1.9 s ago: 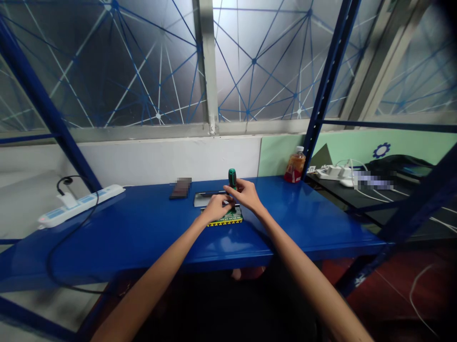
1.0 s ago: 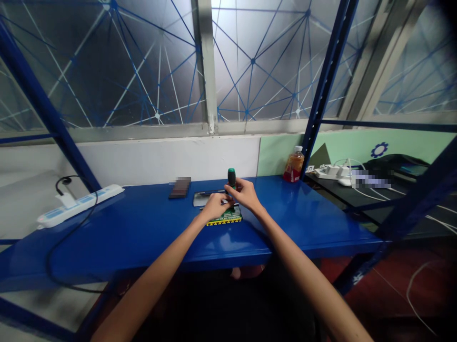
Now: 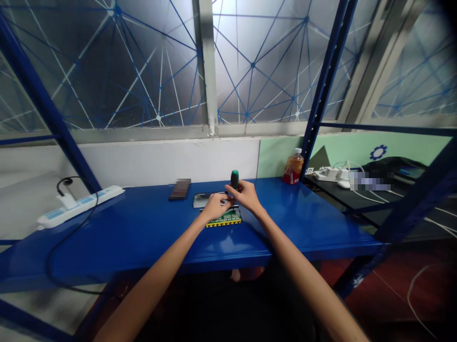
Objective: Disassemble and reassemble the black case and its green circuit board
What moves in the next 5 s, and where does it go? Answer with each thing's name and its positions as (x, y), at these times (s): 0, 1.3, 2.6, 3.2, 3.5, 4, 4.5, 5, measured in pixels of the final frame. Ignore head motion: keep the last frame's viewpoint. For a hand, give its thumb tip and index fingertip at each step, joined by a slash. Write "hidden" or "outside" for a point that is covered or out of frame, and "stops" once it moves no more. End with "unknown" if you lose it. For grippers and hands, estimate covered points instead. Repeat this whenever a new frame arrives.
green and black screwdriver: (234, 188) (233, 189) (237, 183) (259, 173) (263, 173) (227, 187) (224, 192) (223, 193)
left hand: (233, 202)/(237, 202) (234, 202)/(236, 203) (234, 204)/(237, 203) (240, 198)/(244, 193) (243, 197)/(246, 193) (221, 205)/(224, 202) (222, 210)/(225, 209) (222, 210)/(223, 208)
right hand: (227, 186)/(230, 190) (227, 187)/(232, 193) (230, 181)/(239, 191) (254, 168)/(256, 181) (258, 168)/(260, 180) (220, 186)/(230, 195) (216, 193)/(227, 201) (215, 198)/(225, 203)

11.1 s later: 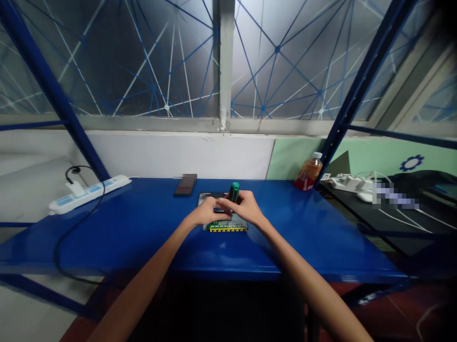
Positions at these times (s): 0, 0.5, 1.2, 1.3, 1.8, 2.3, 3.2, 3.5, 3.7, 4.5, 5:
right hand: (221, 201)/(226, 205) (219, 202)/(221, 204) (226, 201)/(237, 211) (226, 202)/(235, 211) (225, 203)/(235, 211) (225, 201)/(236, 210) (223, 204)/(225, 203) (224, 203)/(228, 207) stops

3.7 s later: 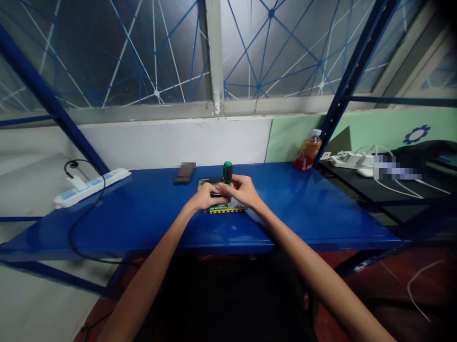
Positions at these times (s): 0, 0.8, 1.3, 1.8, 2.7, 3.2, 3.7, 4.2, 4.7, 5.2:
green and black screwdriver: (228, 180) (231, 181) (230, 181) (231, 180) (235, 175) (231, 178) (235, 175) (257, 161) (284, 158) (227, 165)
left hand: (228, 201)/(229, 200) (229, 201)/(230, 199) (228, 202)/(230, 200) (228, 203)/(228, 200) (228, 202)/(229, 198) (228, 201)/(228, 200) (228, 202)/(228, 199) (238, 193)/(240, 190) (250, 187)/(253, 184) (216, 186)/(217, 184)
right hand: (220, 185)/(226, 190) (220, 184)/(227, 192) (220, 185)/(227, 192) (220, 185)/(226, 191) (225, 178)/(235, 188) (222, 183)/(231, 192) (225, 178)/(233, 187) (248, 159)/(250, 172) (275, 155)/(274, 168) (219, 164)/(226, 175)

